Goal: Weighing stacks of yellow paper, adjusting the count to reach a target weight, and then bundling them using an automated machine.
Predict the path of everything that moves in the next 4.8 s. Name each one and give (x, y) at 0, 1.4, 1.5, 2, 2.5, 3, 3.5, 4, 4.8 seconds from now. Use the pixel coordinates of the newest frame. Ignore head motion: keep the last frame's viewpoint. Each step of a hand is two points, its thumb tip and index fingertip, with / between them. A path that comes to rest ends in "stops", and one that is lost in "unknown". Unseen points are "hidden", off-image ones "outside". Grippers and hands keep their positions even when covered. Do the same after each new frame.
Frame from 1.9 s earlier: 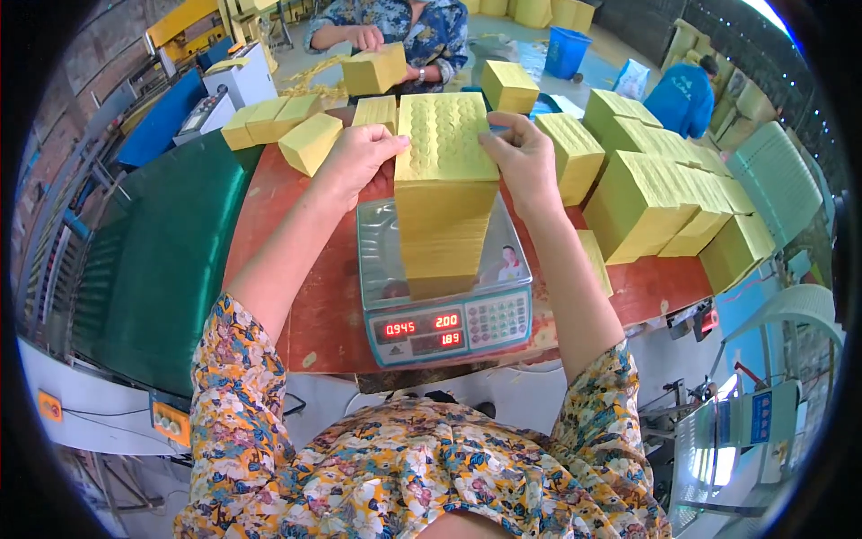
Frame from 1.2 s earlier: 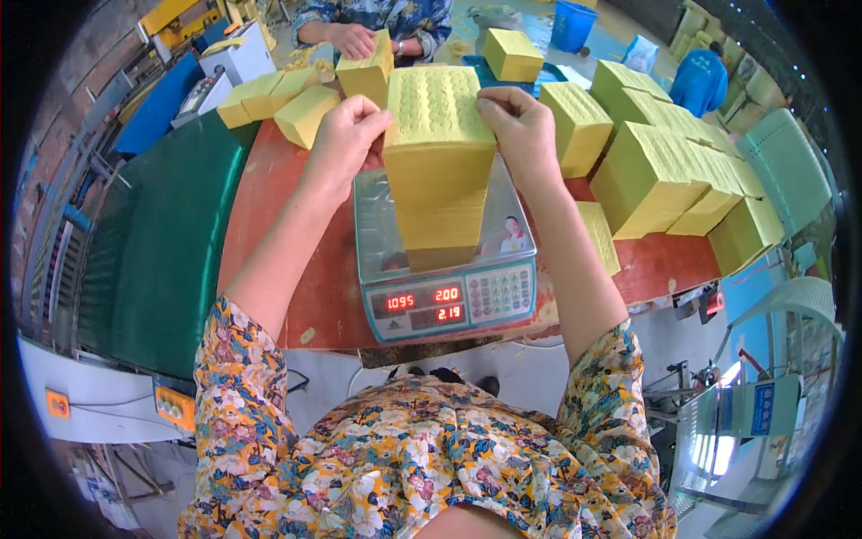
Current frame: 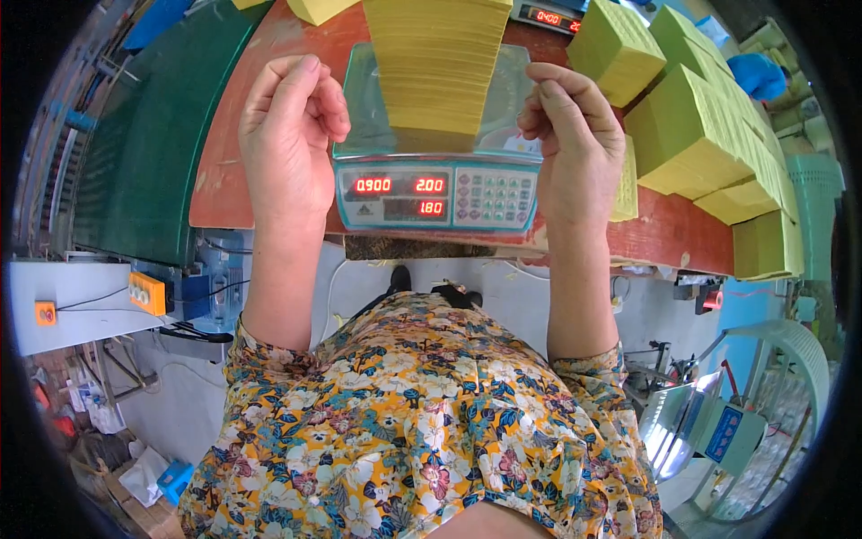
tall stack of yellow embossed paper: (435, 65) (456, 11) (453, 18) (487, 96) (514, 81) (490, 73) (500, 78) (675, 175) (747, 225)
left hand: (310, 63)/(319, 76) outside outside (431, 41)/(464, 35) outside outside outside (725, 161)/(697, 140) (782, 225)/(769, 212)
right hand: (549, 87)/(533, 76) outside outside (555, 69)/(519, 59) (569, 147)/(560, 128) (538, 165)/(506, 162) (551, 177)/(513, 161) (706, 276)/(680, 231) (750, 269)/(741, 254)

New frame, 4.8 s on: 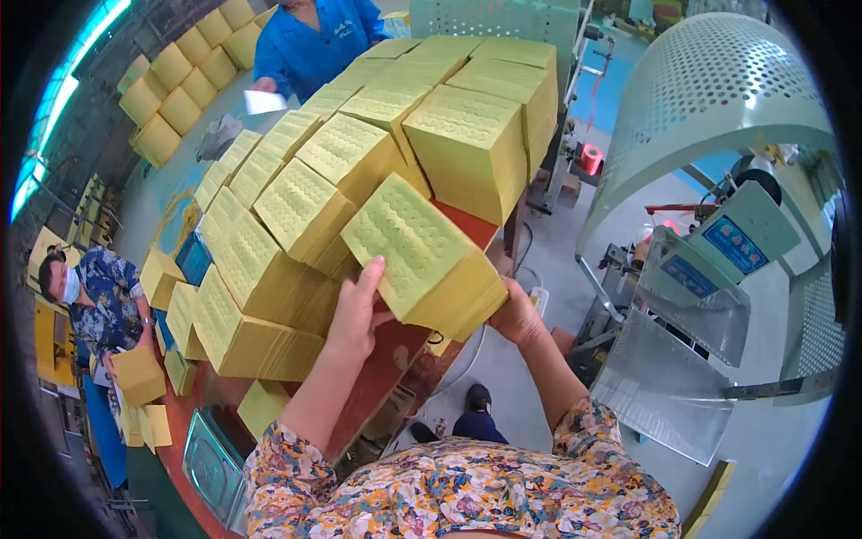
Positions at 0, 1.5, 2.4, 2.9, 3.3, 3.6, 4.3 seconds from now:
tall stack of yellow embossed paper: (424, 259) (460, 205) stops
left hand: (380, 264)/(378, 254) (404, 305)/(386, 254) outside outside outside outside outside
right hand: (498, 275)/(471, 278) (448, 342)/(448, 357) outside outside outside outside outside

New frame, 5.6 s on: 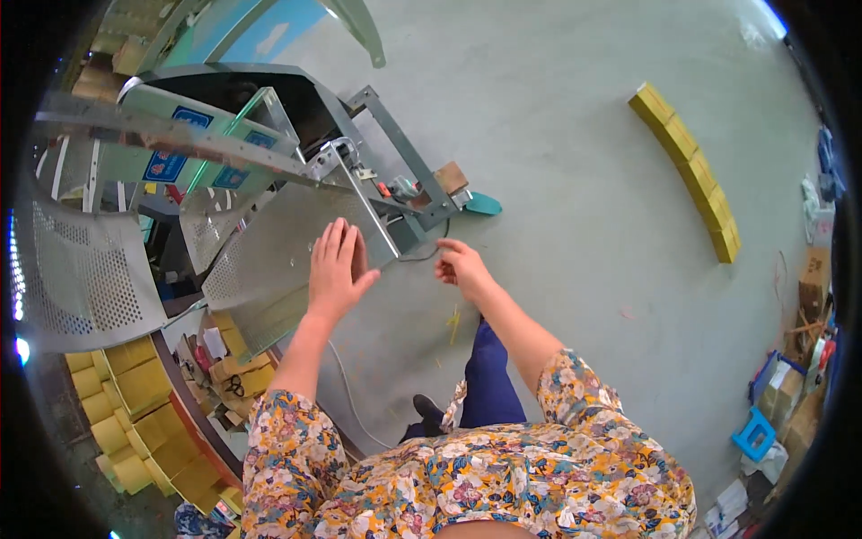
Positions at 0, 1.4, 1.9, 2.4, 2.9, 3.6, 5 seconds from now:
stack of white paper sheets: hidden hidden (237, 328) (237, 328) (237, 328) (236, 336) (226, 349)
left hand: (370, 275)/(350, 232) (434, 331)/(414, 291) (318, 538)/(313, 528) (287, 521)/(289, 517) (223, 470)/(225, 467) (210, 424)/(212, 421) (194, 370)/(198, 368)
right hand: (440, 259)/(433, 246) (466, 368)/(465, 374) (336, 502)/(338, 497) (265, 491)/(269, 491) (200, 397)/(204, 394) (193, 352)/(191, 347) (188, 362)/(190, 359)

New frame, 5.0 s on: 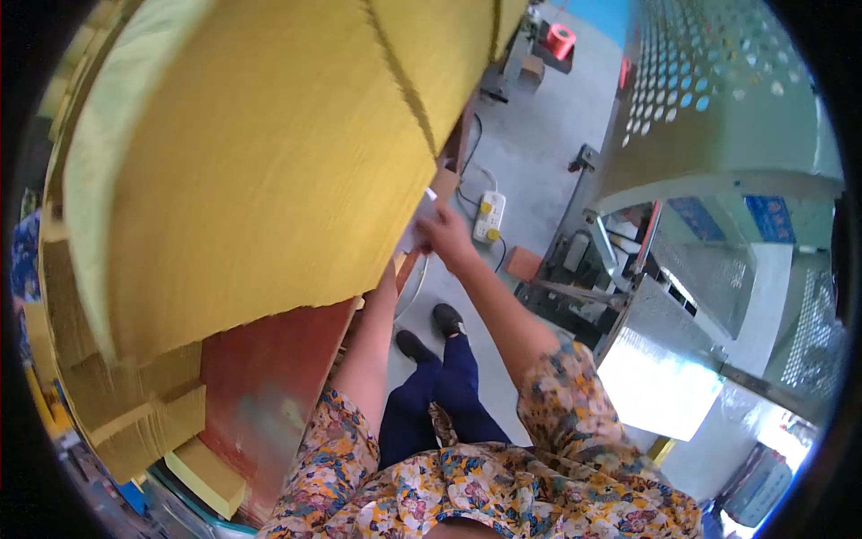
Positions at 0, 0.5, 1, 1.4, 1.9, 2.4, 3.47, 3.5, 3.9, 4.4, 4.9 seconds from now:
stack of white paper sheets: (418, 226) (395, 496) outside outside outside outside stops
left hand: (399, 235)/(391, 226) (353, 523)/(363, 516) outside outside outside outside outside stops
right hand: (428, 225)/(429, 219) (379, 526)/(384, 514) outside outside outside outside outside outside outside outside outside

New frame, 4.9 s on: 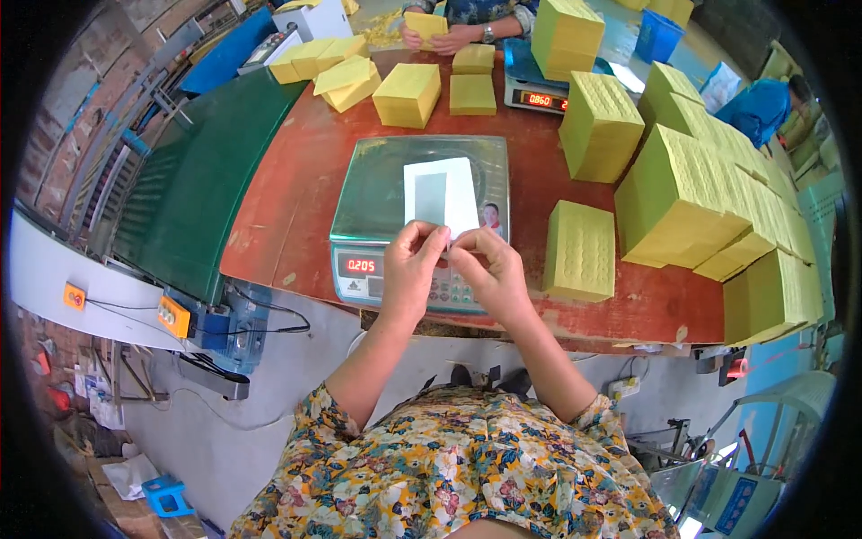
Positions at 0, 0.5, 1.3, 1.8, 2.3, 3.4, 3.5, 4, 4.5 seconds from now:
single white paper sheet: (438, 206) (448, 209) (449, 212) (451, 211) (453, 229) (462, 217) (463, 216) stops
single white paper sheet: hidden hidden hidden (457, 249) (471, 233) (478, 216) stops
left hand: (445, 230)/(447, 239) (451, 231)/(451, 237) (449, 234)/(452, 241) (453, 235)/(454, 241) (449, 240)/(450, 245) (461, 242)/(459, 243) stops
right hand: (454, 251)/(459, 252) (461, 245)/(464, 247) (461, 246)/(463, 249) (464, 246)/(464, 248) (476, 246)/(474, 248) (471, 244)/(483, 221) (473, 244)/(490, 214) (478, 246)/(476, 245) (476, 246)/(473, 248)

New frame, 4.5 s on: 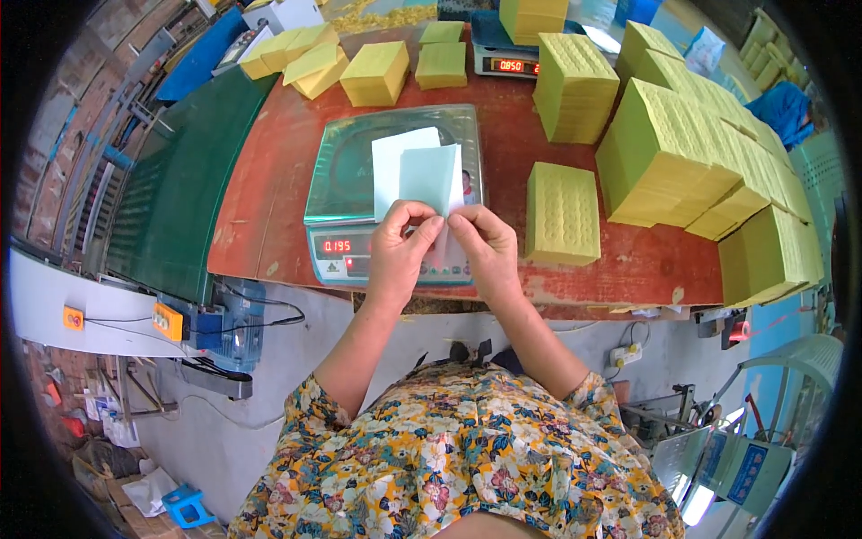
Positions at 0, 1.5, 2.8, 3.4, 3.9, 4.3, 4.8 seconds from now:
tall stack of yellow embossed paper: (652, 152) (652, 152) (681, 153) (645, 165) (657, 222) (669, 259) (681, 267)
single white paper sheet: (431, 185) (703, 107) (703, 124) (666, 142) (679, 213) (697, 272) (682, 251)
single white paper sheet: (454, 187) (666, 250) (678, 256) (671, 267) (654, 319) (647, 323) (706, 325)
left hand: (438, 221)/(434, 221) (685, 87)/(685, 92) (703, 98)/(703, 76) (682, 112)/(667, 110) (705, 175)/(694, 164) (725, 240)/(720, 228) (702, 217)/(700, 206)
right hand: (451, 222)/(449, 224) (677, 259)/(680, 251) (687, 263)/(690, 248) (684, 268)/(685, 261) (666, 324)/(659, 310) (648, 331)/(642, 312) (717, 329)/(717, 311)

